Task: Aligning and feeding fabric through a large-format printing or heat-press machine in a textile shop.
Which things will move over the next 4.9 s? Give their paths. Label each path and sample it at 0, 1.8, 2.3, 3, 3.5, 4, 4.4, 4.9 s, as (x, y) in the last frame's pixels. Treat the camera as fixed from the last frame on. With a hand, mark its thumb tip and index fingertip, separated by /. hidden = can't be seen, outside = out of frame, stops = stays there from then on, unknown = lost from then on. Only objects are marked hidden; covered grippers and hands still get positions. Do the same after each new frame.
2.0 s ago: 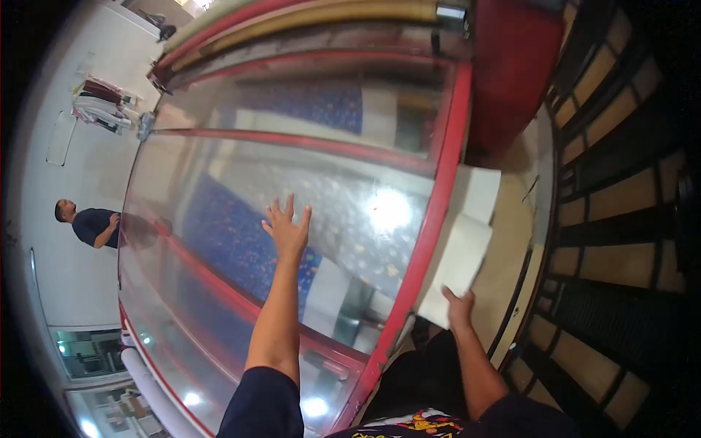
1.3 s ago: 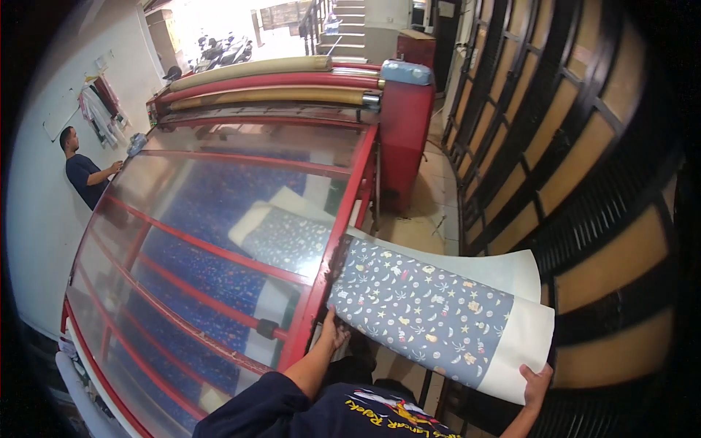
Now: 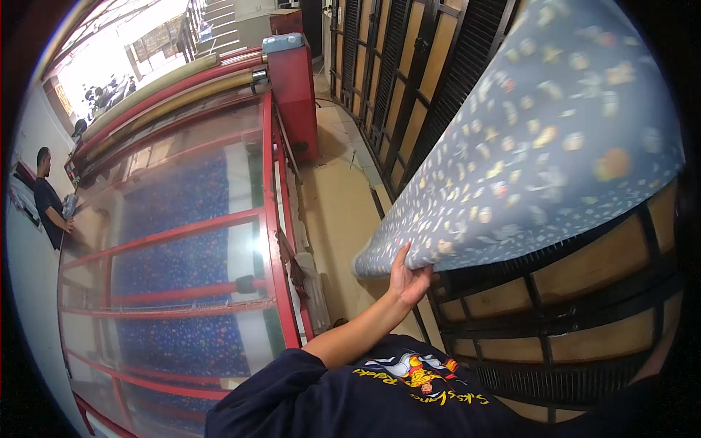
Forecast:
grey-blue patterned transfer paper sheet: (498, 181) (506, 233) (416, 176) (196, 328) (161, 263) (170, 241) (147, 245) (118, 277)
left hand: (405, 243)/(422, 238) (375, 243)/(383, 238) (304, 130)/(318, 116) (104, 325)/(106, 302) (77, 268)/(80, 269) (153, 235)/(130, 230) (227, 304)/(204, 322) (229, 332)/(211, 350)

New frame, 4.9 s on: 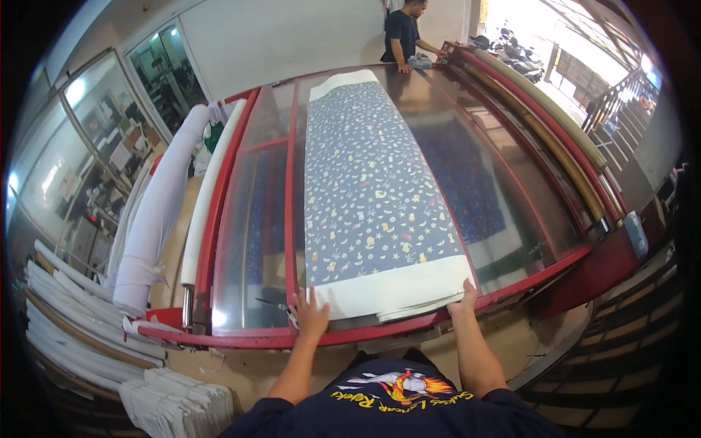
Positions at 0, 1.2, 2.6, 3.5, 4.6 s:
grey-blue patterned transfer paper sheet: (367, 186) (393, 187) (377, 191) (384, 203) (380, 193)
left hand: (330, 306)/(311, 286) (395, 302)/(401, 280) (346, 303)/(326, 288) (318, 283)/(314, 274) (251, 292)/(245, 284)
right hand: (466, 277)/(457, 273) (474, 269)/(460, 267) (472, 277)/(465, 274) (481, 274)/(485, 270) (506, 255)/(513, 253)

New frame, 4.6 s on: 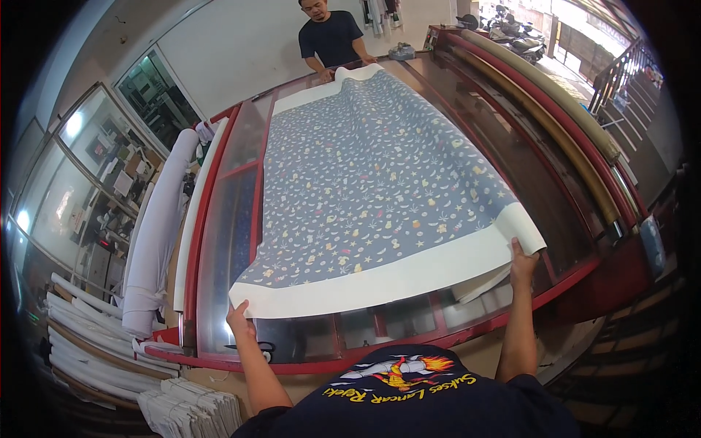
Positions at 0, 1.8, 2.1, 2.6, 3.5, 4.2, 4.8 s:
grey-blue patterned transfer paper sheet: (367, 186) (408, 177) (411, 168) (428, 162) (387, 172) (383, 176) (374, 173)
left hand: (247, 301)/(241, 293) (388, 286)/(362, 266) (380, 286)/(353, 265) (372, 290)/(345, 269) (458, 260)/(455, 245) (423, 292)/(405, 256) (423, 292)/(405, 257)
right hand: (513, 240)/(521, 236) (538, 236)/(529, 235) (553, 231)/(543, 230) (559, 225)/(553, 221) (478, 267)/(478, 253) (472, 255)/(479, 240) (476, 259)/(481, 250)

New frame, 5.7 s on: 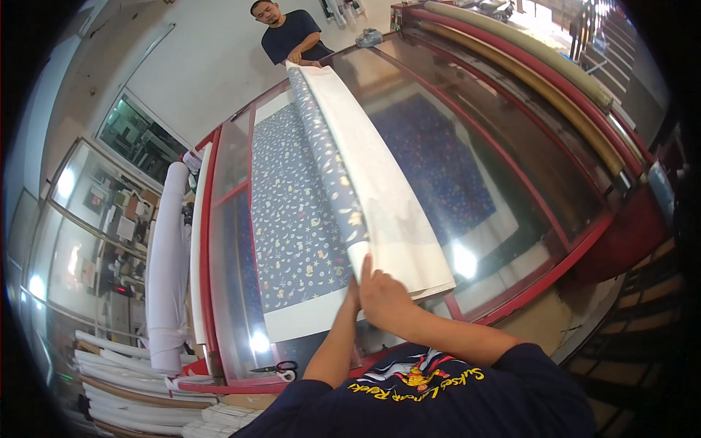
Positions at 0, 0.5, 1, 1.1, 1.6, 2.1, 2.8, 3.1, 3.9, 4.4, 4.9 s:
grey-blue patterned transfer paper sheet: (329, 192) (367, 189) (370, 192) (369, 193) (360, 193) (350, 199) (363, 194) (388, 190) stops
left hand: (393, 277)/(395, 262) (379, 286)/(352, 265) (406, 274)/(375, 255) (412, 271)/(380, 253) (377, 288)/(372, 270) (357, 311)/(354, 297) (343, 266)/(332, 252) (367, 265)/(353, 245) (365, 154)/(355, 150) (380, 237)/(370, 223) (378, 249)/(370, 236)
right hand: (392, 290)/(394, 252) (402, 332)/(403, 323) (470, 255)/(471, 249) (468, 248)/(471, 243) (369, 293)/(362, 278) (348, 304)/(343, 293) (372, 312)/(368, 303) (366, 244)/(370, 225) (414, 203)/(418, 188) (413, 204)/(423, 186) unknown

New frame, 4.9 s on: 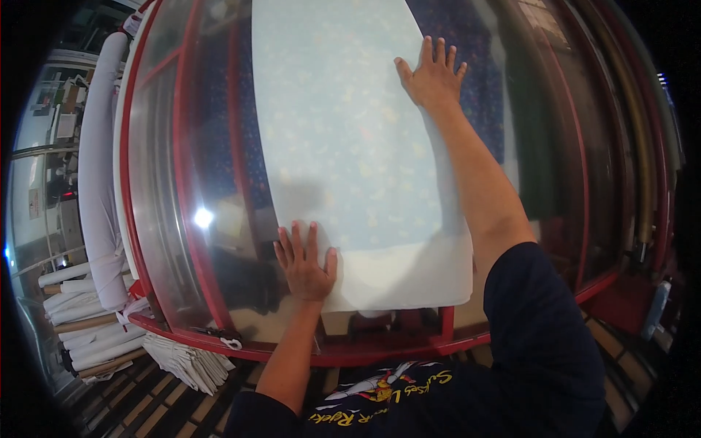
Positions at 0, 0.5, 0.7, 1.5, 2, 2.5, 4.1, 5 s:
bright blue printed fabric: (471, 77) (471, 77) (471, 77) (471, 77) (471, 77) (471, 77) (471, 77) (146, 208)
left hand: (330, 250)/(313, 224) (335, 260)/(313, 236) (327, 282)/(301, 261) (283, 397)/(277, 390) (218, 389)/(215, 383) (129, 316)/(126, 308) (150, 253)/(149, 251) (147, 249)/(151, 246)

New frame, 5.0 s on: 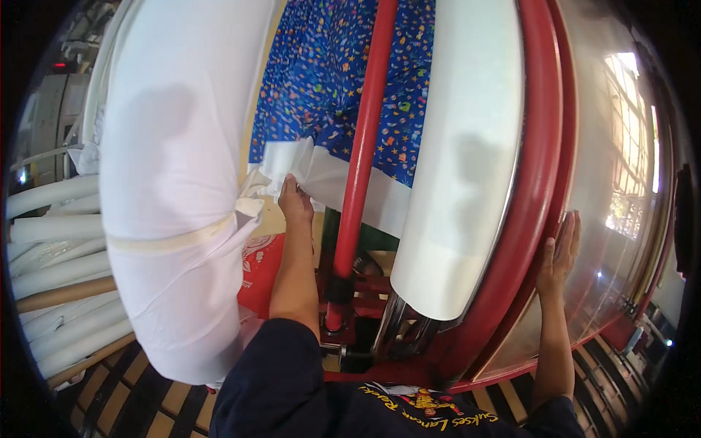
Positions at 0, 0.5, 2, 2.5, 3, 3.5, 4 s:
bright blue printed fabric: (334, 99) (317, 70) hidden hidden hidden (676, 272) (637, 333)
left hand: (292, 175)/(298, 172) (204, 179)/(253, 126) unknown
right hand: (552, 238)/(573, 214) (512, 260)/(565, 218) (280, 388)/(282, 327) (325, 342)/(319, 305) unknown

